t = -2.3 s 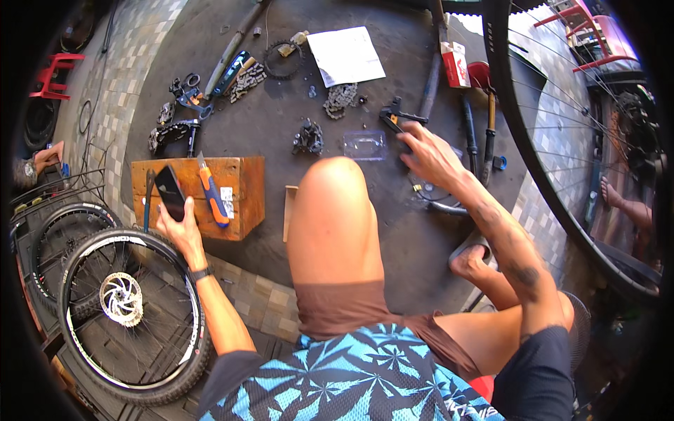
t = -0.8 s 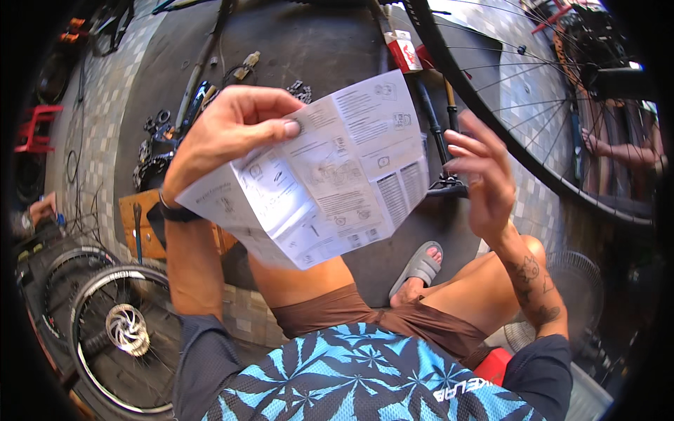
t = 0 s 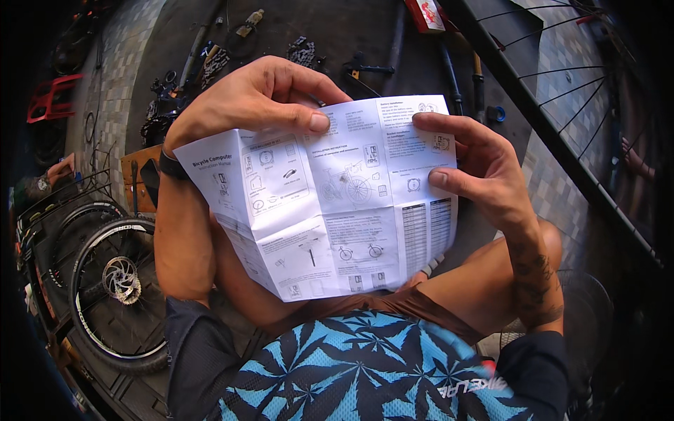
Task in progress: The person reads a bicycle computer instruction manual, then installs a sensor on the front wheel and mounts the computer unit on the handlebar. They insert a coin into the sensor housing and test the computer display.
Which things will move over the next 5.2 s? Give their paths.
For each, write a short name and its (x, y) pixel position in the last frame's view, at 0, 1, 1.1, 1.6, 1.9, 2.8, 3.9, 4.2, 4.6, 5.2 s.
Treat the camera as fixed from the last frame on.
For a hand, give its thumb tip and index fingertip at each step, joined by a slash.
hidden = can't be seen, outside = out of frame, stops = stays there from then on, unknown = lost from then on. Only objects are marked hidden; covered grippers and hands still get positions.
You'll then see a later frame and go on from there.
left hand: (327, 134)/(346, 114) (325, 130)/(349, 111) (326, 126)/(348, 107) (322, 127)/(345, 109) (321, 128)/(343, 110) (325, 128)/(349, 110) (314, 105)/(350, 92) (316, 105)/(349, 92) (317, 105)/(348, 91) (324, 97)/(353, 80)
right hand: (431, 184)/(417, 119) (429, 186)/(420, 120) (428, 182)/(418, 116) (426, 184)/(417, 118) (426, 184)/(417, 118) (427, 186)/(422, 115) (426, 178)/(422, 100) (425, 178)/(419, 99) (424, 180)/(418, 99) (425, 171)/(421, 96)

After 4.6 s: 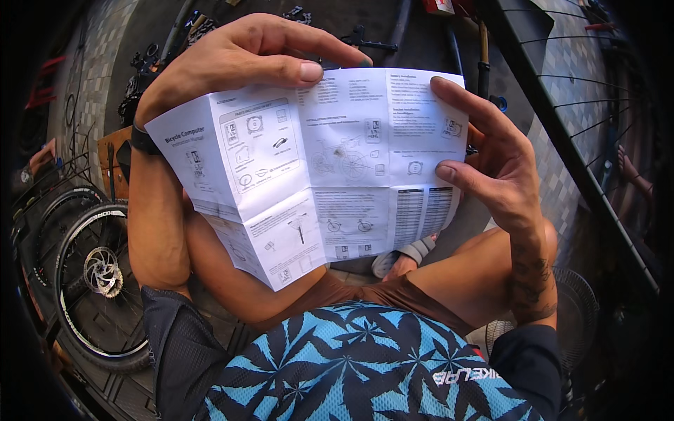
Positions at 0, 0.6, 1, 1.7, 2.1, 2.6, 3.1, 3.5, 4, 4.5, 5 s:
white instruction manual sheet: (314, 176) (313, 172) (315, 167) (318, 167) (318, 167) (318, 166) (348, 130) (387, 102) (380, 67) (390, 52) (389, 54)
left hand: (325, 79)/(358, 66) (335, 70)/(365, 54) (338, 66)/(357, 50) (344, 64)/(365, 49) (337, 65)/(365, 48) (342, 64)/(366, 48) outside/(322, 42) (286, 49)/(293, 45) outside outside outside
right hand: (439, 175)/(438, 84) (440, 165)/(442, 80) (439, 159)/(439, 78) (441, 159)/(442, 79) (441, 158)/(442, 79) (441, 157)/(441, 79) (464, 133)/(467, 65) (501, 108)/(503, 61) (482, 113)/(477, 75) (496, 104)/(491, 67) (496, 103)/(490, 69)

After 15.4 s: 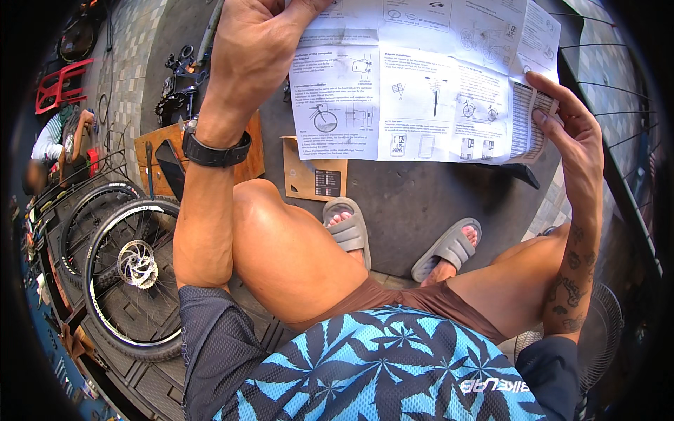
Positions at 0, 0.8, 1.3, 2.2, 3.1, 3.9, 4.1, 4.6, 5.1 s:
white instruction manual sheet: (425, 63) (422, 63) (402, 78) (298, 49) (273, 24) (262, 22) (267, 23) (384, 10) outside
small black sensor: hidden hidden hidden (444, 140) (444, 140) (444, 140) (444, 140) (444, 140) (457, 143)
left hand: outside outside (330, 1)/(335, 3) (270, 25)/(274, 27) (242, 38)/(242, 37) (235, 42)/(238, 40) (237, 42)/(240, 41) (332, 71)/(315, 51) (446, 79)/(448, 75)
right hand: (540, 116)/(532, 79) (540, 115)/(533, 78) (520, 123)/(505, 86) (565, 158)/(568, 112) (488, 270)/(472, 273) (529, 310)/(540, 308) (544, 294)/(553, 284) (514, 205)/(506, 155) (487, 130)/(489, 101)

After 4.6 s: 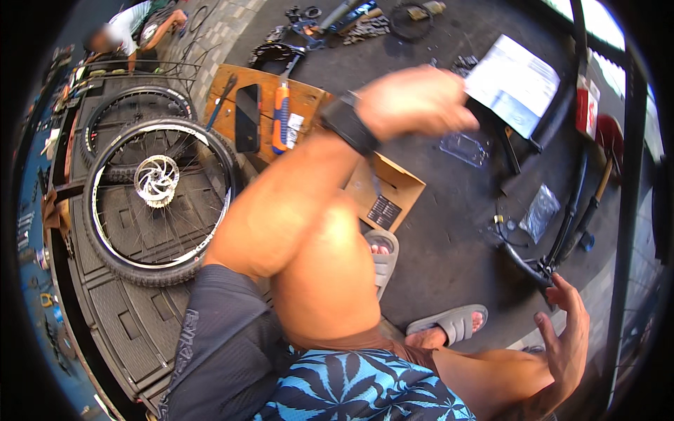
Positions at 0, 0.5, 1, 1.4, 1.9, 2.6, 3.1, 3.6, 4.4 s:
white instruction manual sheet: (513, 84) (535, 67) stops
small black sensor: (502, 230) (509, 236) (515, 241) (501, 225) hidden hidden hidden hidden (584, 339)
left hand: (463, 124)/(453, 93) (551, 194)/(551, 189) (514, 151)/(511, 136) (459, 67)/(453, 49) (467, 130)/(466, 123) (420, 71)/(431, 64) (346, 97)/(354, 87) (432, 120)/(438, 106) unknown
right hand: (537, 321)/(554, 278) (540, 239)/(554, 215) (512, 241)/(522, 236) (494, 232)/(509, 227) (488, 222)/(490, 219) (564, 225)/(569, 212) unknown

